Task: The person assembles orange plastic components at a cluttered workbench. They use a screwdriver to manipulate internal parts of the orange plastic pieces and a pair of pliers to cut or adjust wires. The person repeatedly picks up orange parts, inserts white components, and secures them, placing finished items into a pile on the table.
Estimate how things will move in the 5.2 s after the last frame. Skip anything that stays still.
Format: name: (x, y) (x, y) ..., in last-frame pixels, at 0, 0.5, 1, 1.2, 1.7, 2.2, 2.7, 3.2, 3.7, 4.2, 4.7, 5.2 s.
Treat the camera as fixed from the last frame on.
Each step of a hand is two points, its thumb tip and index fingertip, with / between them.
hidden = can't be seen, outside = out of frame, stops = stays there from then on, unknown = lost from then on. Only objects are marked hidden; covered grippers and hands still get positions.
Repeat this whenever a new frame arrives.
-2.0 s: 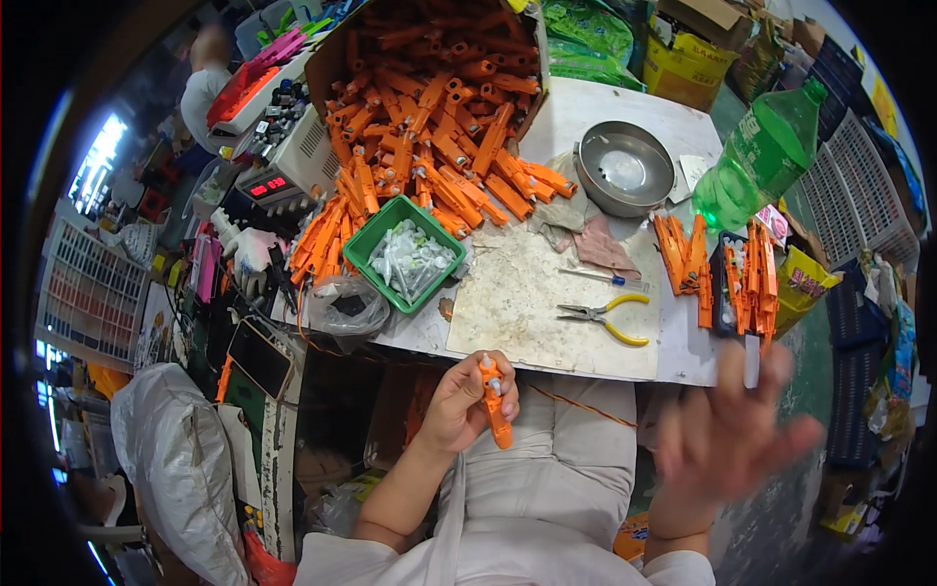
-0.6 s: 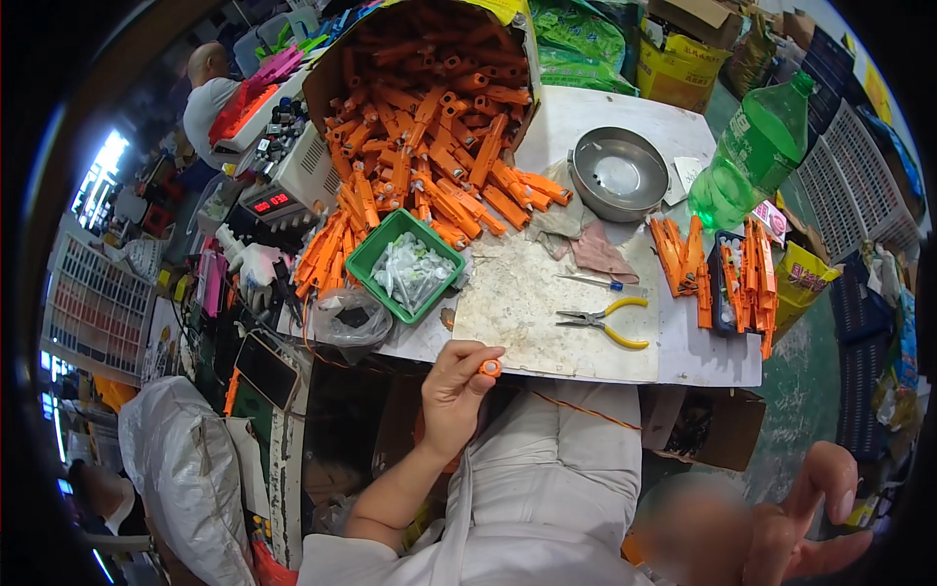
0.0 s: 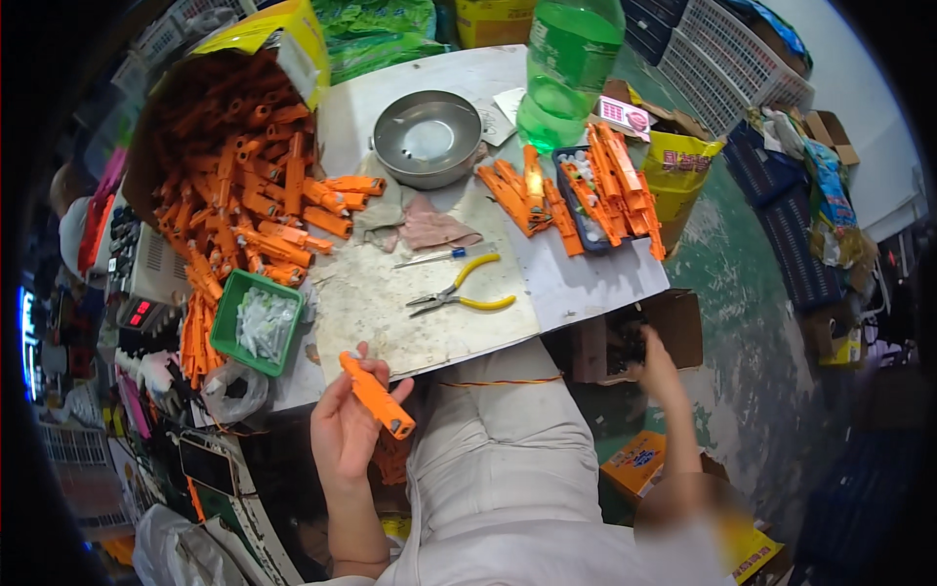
orange plastic housing: (376, 396) (418, 400) (423, 400) (443, 392) (357, 364) (358, 322) (465, 196) (463, 196) (463, 196) (465, 195) (437, 194) hidden
yellow plug with twisted wire: hidden hidden (640, 339) (689, 370) (442, 397) hidden hidden hidden hidden hidden hidden (475, 386)
left hand: (339, 373)/(359, 345) (395, 386)/(402, 342) (400, 390)/(402, 350) (429, 385)/(418, 340) (358, 364)/(308, 304) (354, 318)/(309, 274) (382, 311)/(356, 285) (379, 316)/(373, 293) (380, 315)/(384, 298) (384, 312)/(389, 297) (397, 303)/(398, 289) (385, 299)/(384, 278)
right hand: (647, 357)/(648, 349) (546, 351)/(554, 352) (630, 381)/(642, 342) (665, 385)/(672, 335) (417, 430)/(436, 382) (397, 375)/(425, 352) (470, 233)/(496, 239) (466, 238)/(494, 244) (464, 238)/(493, 244) (465, 236)/(492, 242) (458, 241)/(459, 260) (433, 402)/(449, 394)

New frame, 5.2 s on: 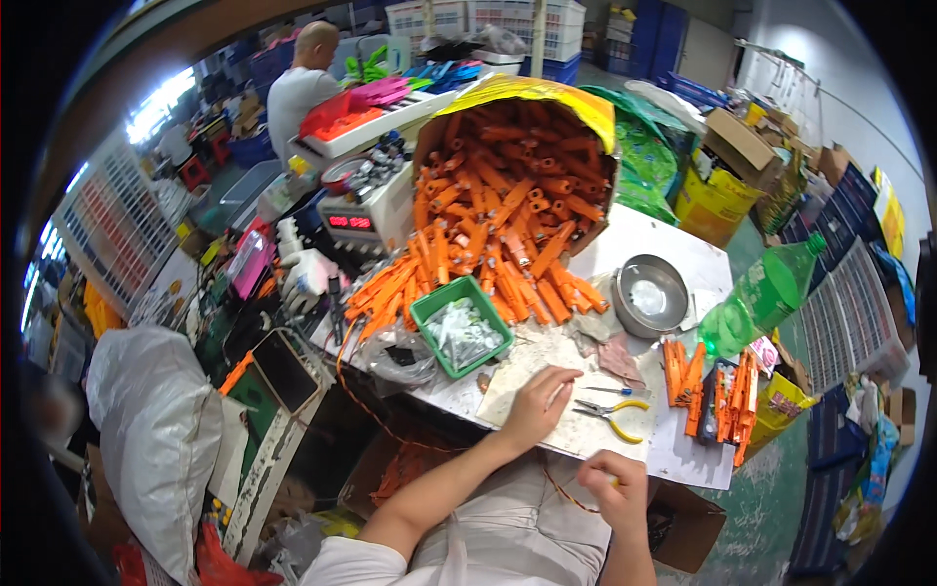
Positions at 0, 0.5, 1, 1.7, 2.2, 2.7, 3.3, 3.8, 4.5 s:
orange plastic housing: hidden hidden (599, 410) (592, 392) (649, 352) (649, 351) (567, 381) (543, 383) (551, 433)
yellow plug with twisted wire: (611, 479) (614, 474) (616, 469) hidden hidden hidden hidden (663, 515) hidden
small blue-collared screwdriver: (613, 390) (613, 390) (613, 390) (613, 390) (613, 390) (613, 390) (613, 390) (613, 390) (609, 414)
left hand: (568, 385)/(579, 372) (576, 320)/(580, 308) (604, 433)/(612, 394) (598, 413)/(584, 378) (575, 418)/(577, 396) (575, 418)/(581, 405) (571, 385)/(566, 360) (546, 387)/(547, 365) (552, 437)/(561, 414)
right hand: (583, 473)/(581, 476) (632, 473)/(628, 476) (586, 458)/(591, 453) (583, 434)/(602, 437) (635, 379)/(647, 395) (634, 378)/(645, 393) (564, 424)/(581, 423) (672, 492)/(679, 488) (615, 430)/(616, 418)

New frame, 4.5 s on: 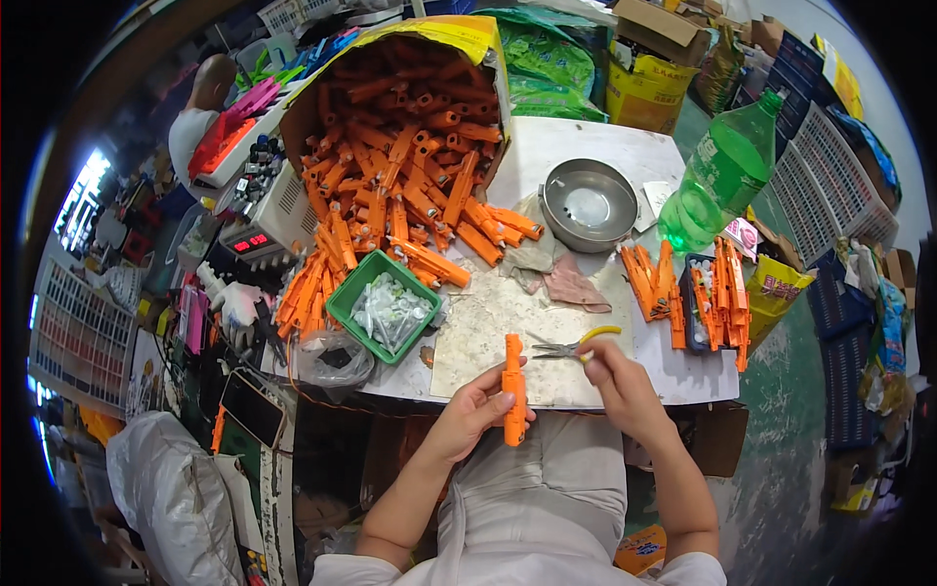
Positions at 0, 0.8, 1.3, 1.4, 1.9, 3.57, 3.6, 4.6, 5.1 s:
orange plastic housing: (514, 390) (525, 410) (525, 416) (523, 411) (522, 401) (526, 409) (529, 411) (490, 363) (497, 373)
small blue-collared screwdriver: (571, 352) (578, 388) (579, 389) (579, 388) (569, 408) hidden hidden (545, 369) (558, 384)
left hand: (513, 396)/(521, 363) (527, 424)/(533, 384) (530, 428)/(538, 389) (529, 425)/(536, 387) (526, 418)/(528, 374) (533, 420)/(537, 385) (535, 422)/(542, 387) (495, 380)/(491, 339) (490, 387)/(501, 353)
right hand: (584, 367)/(582, 353) (599, 388)/(586, 406) (596, 396)/(585, 413) (589, 402)/(586, 398) (587, 418)/(577, 422) (596, 440)/(591, 423) (595, 426)/(593, 406) (569, 393)/(561, 371) (574, 402)/(570, 383)

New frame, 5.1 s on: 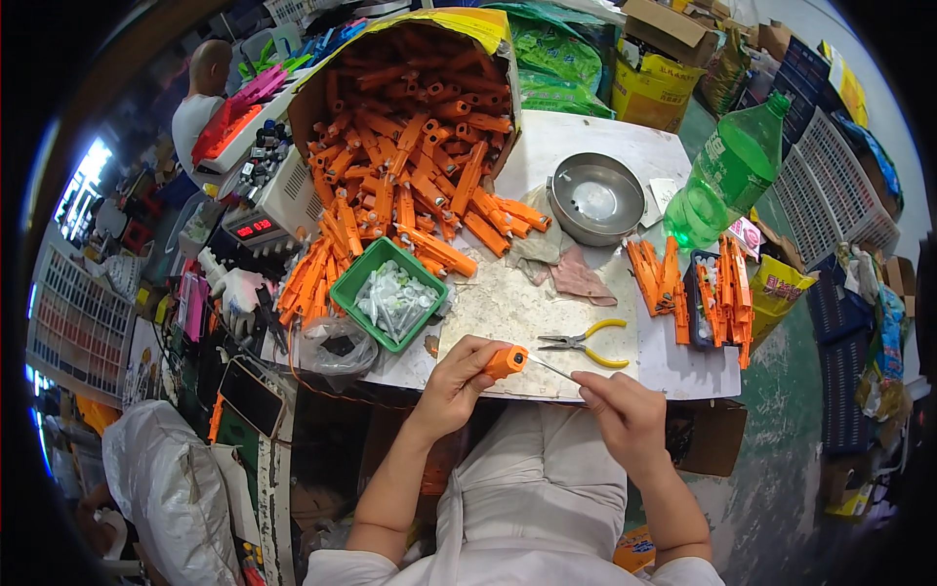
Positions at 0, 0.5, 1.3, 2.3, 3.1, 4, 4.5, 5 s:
orange plastic housing: (504, 363) (507, 364) (508, 370) (514, 397) (511, 381) (516, 381) (519, 380) (508, 371)
small blue-collared screwdriver: (567, 375) (564, 384) (565, 390) (562, 415) (553, 423) (559, 428) (569, 424) (553, 422)
left hand: (497, 378)/(509, 343) (499, 379)/(512, 348) (501, 388)/(509, 353) (524, 413)/(523, 367) (521, 389)/(517, 355) (522, 392)/(525, 359) (525, 392)/(526, 356) (517, 378)/(515, 349)
right hand: (582, 395)/(578, 375) (578, 401)/(571, 385) (581, 408)/(573, 394) (577, 421)/(565, 412) (563, 436)/(558, 430) (568, 440)/(560, 436) (580, 436)/(574, 433) (574, 444)/(570, 432)

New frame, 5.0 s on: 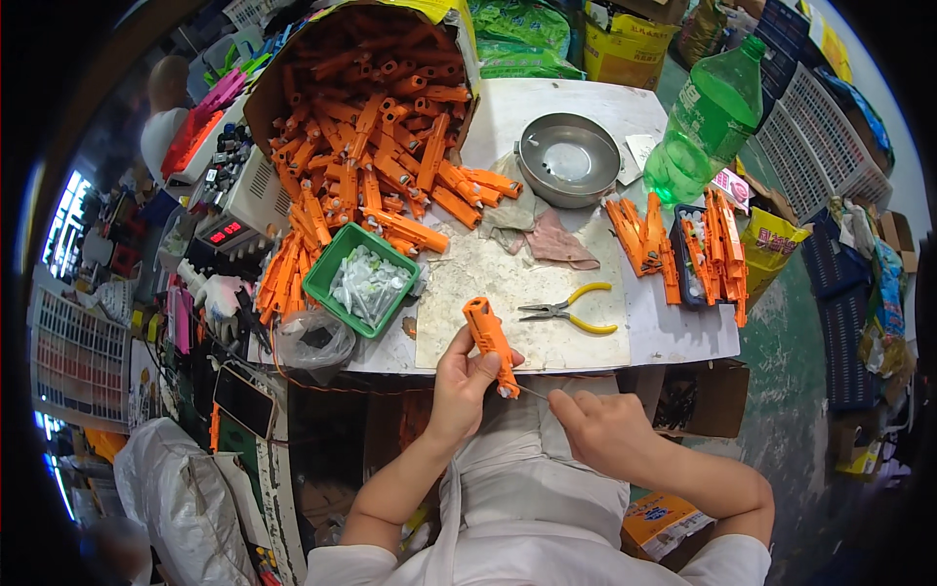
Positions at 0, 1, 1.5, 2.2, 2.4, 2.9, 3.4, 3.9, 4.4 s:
orange plastic housing: (490, 346) (489, 339) (501, 337) (509, 353) (509, 352) (505, 352) (510, 350) (514, 349) (518, 347)
small blue-collared screwdriver: (542, 396) (603, 303) stops
left hand: (500, 353)/(497, 322) (444, 345)/(414, 308) (456, 353)/(463, 324) (494, 357)/(494, 343) (492, 355)/(491, 341) (491, 351)/(488, 337) (550, 376)/(560, 362) (694, 261)/(694, 248) (535, 286)/(538, 267)
right hand: (566, 417)/(561, 405) (511, 355)/(512, 329) (536, 306)/(535, 283) (512, 365)/(510, 335) (508, 364)/(507, 337) (501, 364)/(504, 337) (565, 374)/(565, 363) (687, 373)/(685, 372) (668, 379)/(664, 383)

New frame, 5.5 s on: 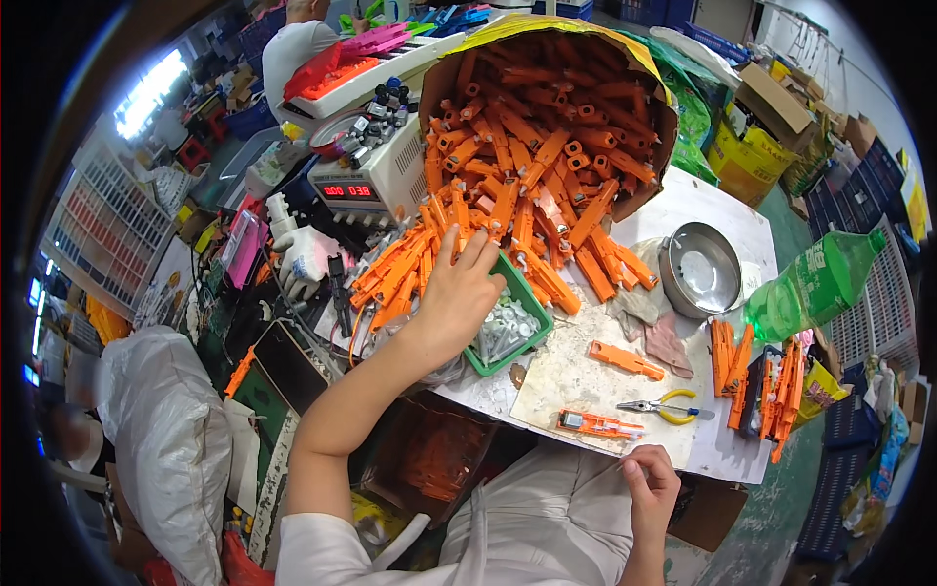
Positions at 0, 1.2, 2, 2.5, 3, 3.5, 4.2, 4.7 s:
left hand: (488, 294)/(491, 289) (493, 306)/(489, 304) (585, 475)/(594, 480) (594, 487)/(600, 483) (593, 489)/(601, 492) (598, 484)/(605, 485) (594, 474)/(599, 468) (569, 425)/(573, 417)
right hand: (623, 464)/(624, 463) (618, 475)/(620, 472) (614, 474)/(607, 472) (614, 477)/(607, 475) (626, 474)/(612, 473) (616, 474)/(605, 470) (624, 472)/(622, 461) (631, 468)/(635, 461)

